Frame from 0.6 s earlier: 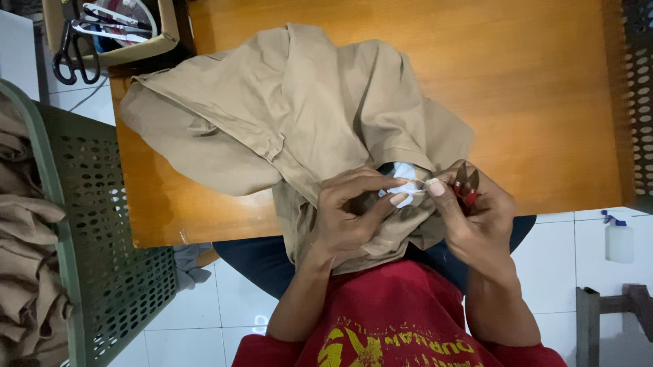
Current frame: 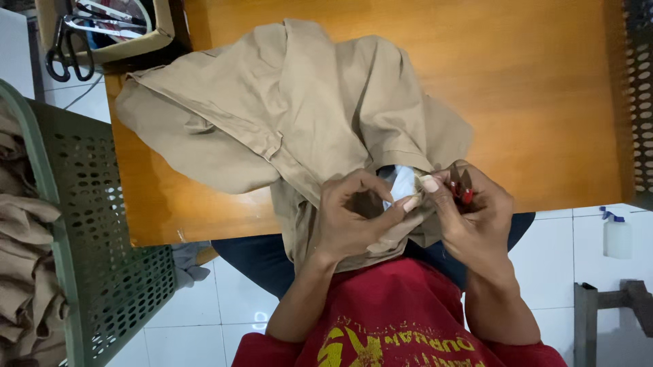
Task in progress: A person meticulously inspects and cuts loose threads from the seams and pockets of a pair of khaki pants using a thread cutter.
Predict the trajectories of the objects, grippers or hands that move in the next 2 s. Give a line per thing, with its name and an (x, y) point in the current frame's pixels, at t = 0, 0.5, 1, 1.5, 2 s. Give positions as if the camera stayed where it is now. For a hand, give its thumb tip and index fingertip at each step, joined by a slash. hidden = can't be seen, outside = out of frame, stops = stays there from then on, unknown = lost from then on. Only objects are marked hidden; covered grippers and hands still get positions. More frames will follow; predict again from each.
red thread cutter: (461, 188) (482, 197) (446, 207) (439, 204) (438, 203)
right hand: (424, 173)/(427, 181) (449, 197)/(459, 172) (452, 212)/(451, 197) (444, 209)/(445, 197) (442, 206)/(446, 200)

